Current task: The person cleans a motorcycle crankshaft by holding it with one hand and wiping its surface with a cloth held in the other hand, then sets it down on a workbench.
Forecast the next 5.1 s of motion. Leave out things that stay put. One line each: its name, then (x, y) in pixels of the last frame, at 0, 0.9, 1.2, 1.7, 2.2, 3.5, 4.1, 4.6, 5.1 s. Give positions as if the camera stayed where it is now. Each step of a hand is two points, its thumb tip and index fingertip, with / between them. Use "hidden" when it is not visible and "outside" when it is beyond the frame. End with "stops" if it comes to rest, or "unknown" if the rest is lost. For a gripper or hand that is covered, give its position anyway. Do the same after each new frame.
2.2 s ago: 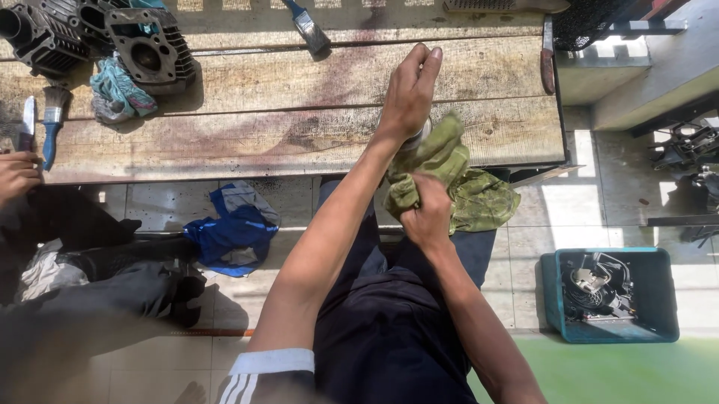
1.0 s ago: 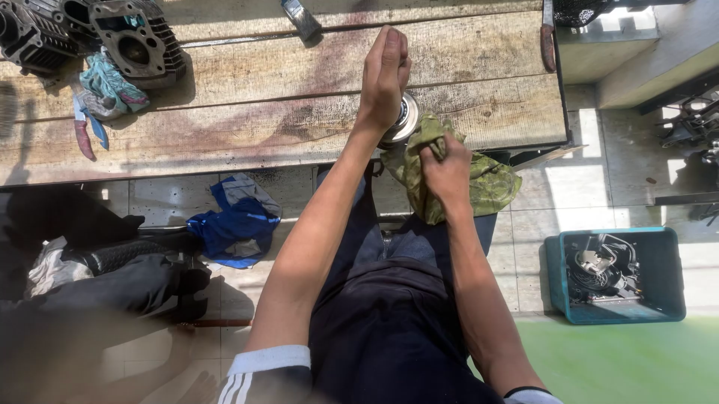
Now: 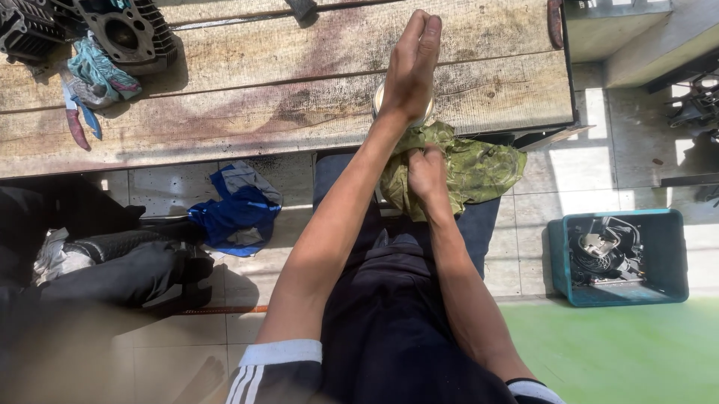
steel crankshaft with connecting rod: (407, 107) (420, 101) (406, 113) (394, 101) (407, 98) (406, 107) (401, 105) (408, 99) (402, 103)
olive green cloth: (452, 168) (465, 165) (465, 180) (458, 181) (461, 192) (454, 196) (399, 168) (359, 129) (350, 130)
left hand: (433, 29)/(438, 47) (493, 48)/(490, 60) (459, 36)/(459, 59) (432, 24)/(430, 26) (437, 18)/(442, 37) (429, 23)/(442, 12) (424, 23)/(432, 54) (432, 15)/(430, 23) (428, 31)/(422, 44)
right hand: (412, 148)/(404, 153) (417, 147)/(425, 147) (404, 147)/(403, 152) (411, 167)/(408, 175) (410, 172)/(403, 180) (435, 179)/(422, 178) (380, 135)/(368, 128) (362, 103)/(356, 98) (355, 104)/(342, 95)

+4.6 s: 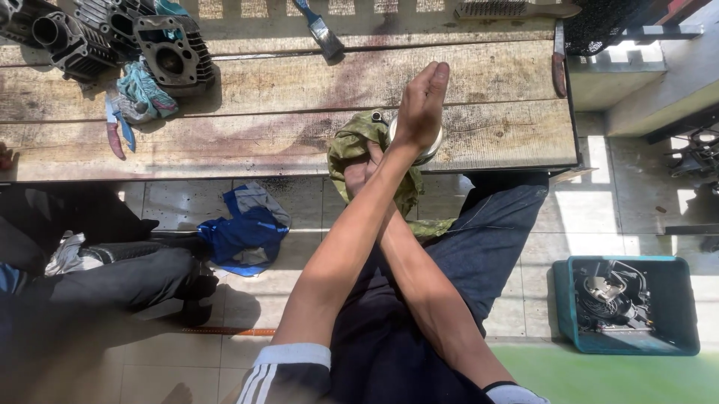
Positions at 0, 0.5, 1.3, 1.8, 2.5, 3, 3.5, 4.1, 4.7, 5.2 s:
steel crankshaft with connecting rod: (416, 137) (410, 141) (415, 141) (413, 141) (413, 142) (418, 139) (408, 146) (411, 155) (406, 140) (404, 149)
olive green cloth: (368, 163) (360, 163) (405, 208) (412, 219) (412, 225) (415, 229) (463, 152) (443, 165) (414, 207) (427, 172)
left hand: (439, 67)/(437, 73) (435, 79)/(430, 90) (422, 77)/(426, 102) (461, 91)/(456, 111) (462, 82)/(459, 101) (435, 63)/(441, 87) (429, 62)/(430, 97) (445, 98)/(428, 130) (399, 64)/(400, 91) (411, 81)/(405, 105)
right hand: (373, 139)/(367, 135) (366, 140)/(355, 132) (423, 168)/(458, 163) (428, 178)/(441, 173) (430, 195)/(418, 201) (445, 219)/(440, 223) (422, 126)/(434, 105) (460, 119)/(444, 115) (404, 210)/(402, 209) (419, 127)/(414, 117)

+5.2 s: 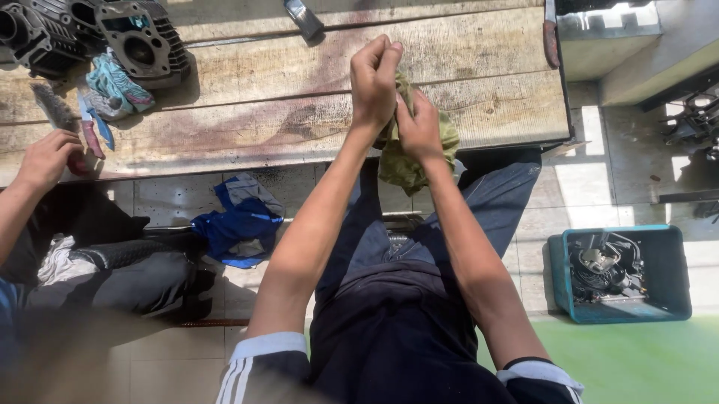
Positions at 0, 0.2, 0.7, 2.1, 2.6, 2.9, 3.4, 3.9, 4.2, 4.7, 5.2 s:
steel crankshaft with connecting rod: (389, 121) (389, 117) (388, 104) (399, 98) (369, 102) (354, 100) (364, 102) (402, 113) (396, 112) (402, 104) (392, 91)
olive green cloth: (416, 144) (413, 141) (440, 137) (410, 146) (409, 123) (390, 120) (413, 123) (424, 147) (406, 134) (438, 119) (375, 136)
left hand: (392, 46)/(387, 72) (392, 48)/(388, 75) (432, 45)/(424, 73) (411, 23)/(407, 53) (364, 25)/(360, 55) (344, 28)/(343, 57) (342, 33)/(336, 64) (439, 48)/(421, 79) (427, 19)/(421, 59) (420, 6)/(419, 51) outside/(396, 33)
right hand: (404, 96)/(399, 86) (397, 139)/(403, 113) (485, 93)/(476, 77) (401, 154)/(404, 129) (407, 67)/(402, 65) (372, 118)/(372, 101) (438, 82)/(430, 72) (419, 58)/(405, 75) (416, 132)/(416, 109) (471, 68)/(454, 58) (368, 155)/(362, 133)

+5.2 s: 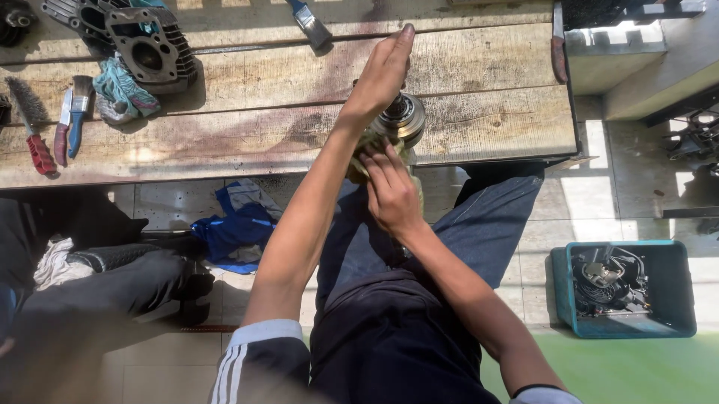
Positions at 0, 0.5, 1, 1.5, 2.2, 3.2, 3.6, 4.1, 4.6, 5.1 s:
steel crankshaft with connecting rod: (398, 117) (402, 120) (392, 131) (401, 125) (395, 140) (380, 118) (402, 133) (409, 144) (395, 133) (388, 128)
olive green cloth: (380, 159) (426, 166) (434, 153) (411, 192) (425, 163) (413, 148) (417, 201) (446, 165) (416, 199) (448, 220)
left hand: (405, 27)/(404, 63) (423, 38)/(415, 75) (404, 37)/(411, 64) (413, 41)/(415, 72) (427, 63)/(412, 100) (356, 53)/(377, 73) (428, 72)/(416, 107) (448, 103)/(428, 130) (396, 68)/(394, 108) (364, 63)/(368, 100)
right hand: (372, 177)/(367, 156) (460, 138)/(458, 124) (403, 124)/(417, 109) (351, 194)/(353, 184) (416, 76)/(407, 94) (390, 158)/(393, 132) (448, 178)/(440, 169) (437, 107)/(438, 117) (419, 166)/(428, 180) (481, 179)/(472, 184)

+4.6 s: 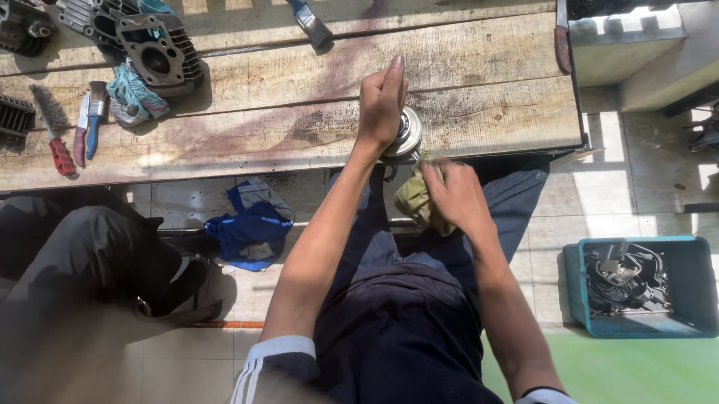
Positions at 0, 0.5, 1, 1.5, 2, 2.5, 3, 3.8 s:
steel crankshaft with connecting rod: (399, 131) (392, 126) (417, 130) (424, 128) (423, 137) (422, 126) (422, 132) (413, 130)
olive green cloth: (422, 196) (454, 217) (390, 170) (377, 145) (370, 93) (395, 121) (384, 108) (375, 121)
left hand: (397, 65)/(397, 106) (366, 62)/(371, 99) (410, 85)/(425, 68) (339, 149)/(346, 125) (417, 119)/(436, 90) (391, 104)/(403, 87) (415, 112)/(423, 93) (393, 111)/(396, 101)
right hand: (424, 164)/(435, 177) (485, 176)/(478, 180) (389, 131)/(407, 109) (400, 119)/(408, 108) (398, 120)/(409, 105) (403, 124)/(405, 117) (402, 124)/(407, 109) (379, 130)/(390, 114)

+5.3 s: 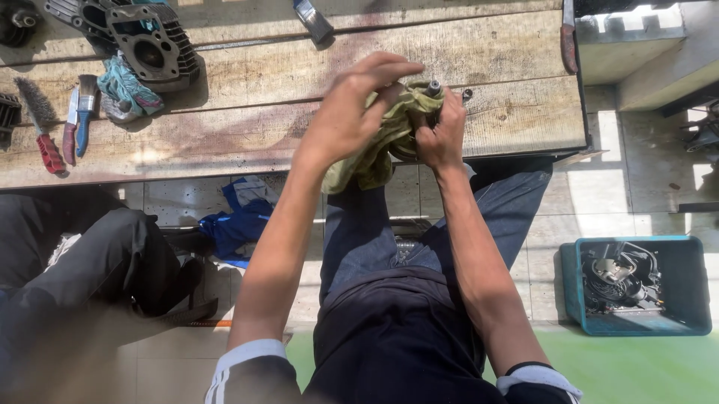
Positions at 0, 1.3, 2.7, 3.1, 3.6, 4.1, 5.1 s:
steel crankshaft with connecting rod: (425, 116) (423, 122) (383, 116) (394, 120) (410, 125) (413, 126) (412, 132)
olive green cloth: (376, 135) (393, 173) (392, 157) (400, 175) (413, 178) stops
left hand: (389, 95)/(413, 77) (404, 112)/(415, 90) (388, 49)/(377, 90) (423, 55)/(402, 91) (446, 68)/(415, 101) (457, 83)/(431, 118) (474, 78)/(433, 107)
right hand: (413, 102)/(409, 102) (402, 109)/(414, 90) (415, 122)/(415, 118) (404, 142)/(421, 106) (439, 160)/(441, 146) (433, 133)/(423, 127) (457, 150)/(456, 133)

